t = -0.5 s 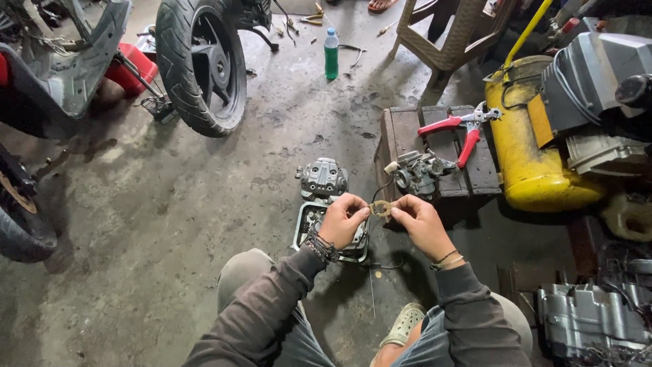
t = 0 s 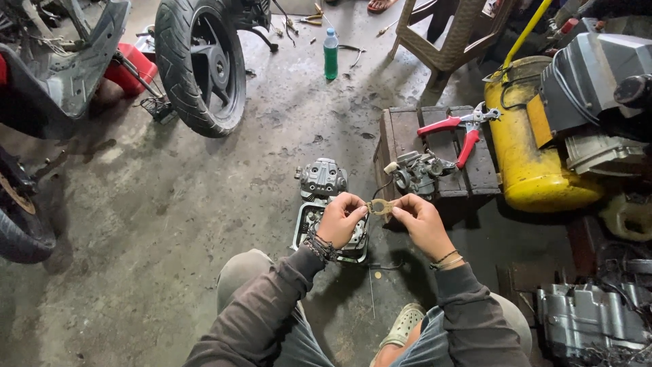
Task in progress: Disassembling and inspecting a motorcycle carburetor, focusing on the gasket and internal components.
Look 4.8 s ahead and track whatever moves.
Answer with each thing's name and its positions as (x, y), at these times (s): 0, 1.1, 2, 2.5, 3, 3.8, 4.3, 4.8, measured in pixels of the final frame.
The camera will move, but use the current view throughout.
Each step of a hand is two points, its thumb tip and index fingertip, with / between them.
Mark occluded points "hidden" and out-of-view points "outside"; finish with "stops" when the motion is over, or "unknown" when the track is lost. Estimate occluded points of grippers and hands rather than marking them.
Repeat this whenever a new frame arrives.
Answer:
tan flange gasket: (379, 207) (379, 210) (379, 207) (378, 207) (377, 208) (378, 206) (381, 202) (401, 174)
left hand: (365, 210)/(364, 210) (364, 209)/(365, 209) (364, 209)/(364, 209) (363, 209)/(363, 208) (364, 208)/(364, 208) (364, 209)/(364, 209) (357, 201)/(359, 200) (358, 198)/(358, 196)
right hand: (394, 211)/(394, 211) (388, 212)/(389, 213) (390, 211)/(391, 211) (389, 212)/(389, 211) (388, 212)/(389, 211) (388, 211)/(389, 211) (394, 208)/(393, 206) (412, 181)/(413, 181)

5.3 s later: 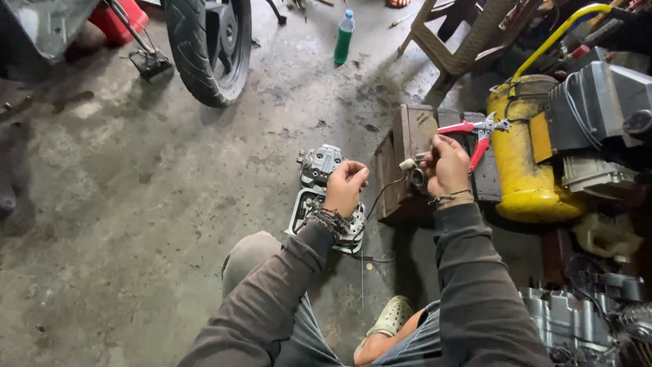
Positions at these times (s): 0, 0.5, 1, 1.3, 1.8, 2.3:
tan flange gasket: (432, 143) (451, 165) (462, 168) (466, 157) (415, 161) (406, 166)
silver metal carburetor: (420, 174) (420, 174) (420, 174) (437, 161) (391, 187) (384, 194)
left hand: (365, 171)/(365, 171) (419, 196)/(401, 152) (426, 215)/(439, 148) (440, 190)/(435, 135) (407, 201)/(372, 158) (394, 209)/(364, 166)
right hand: (438, 136)/(441, 137) (465, 173)/(466, 172) (472, 178)/(472, 176) (477, 169)/(477, 167) (432, 169)/(432, 170) (419, 176)/(422, 167)

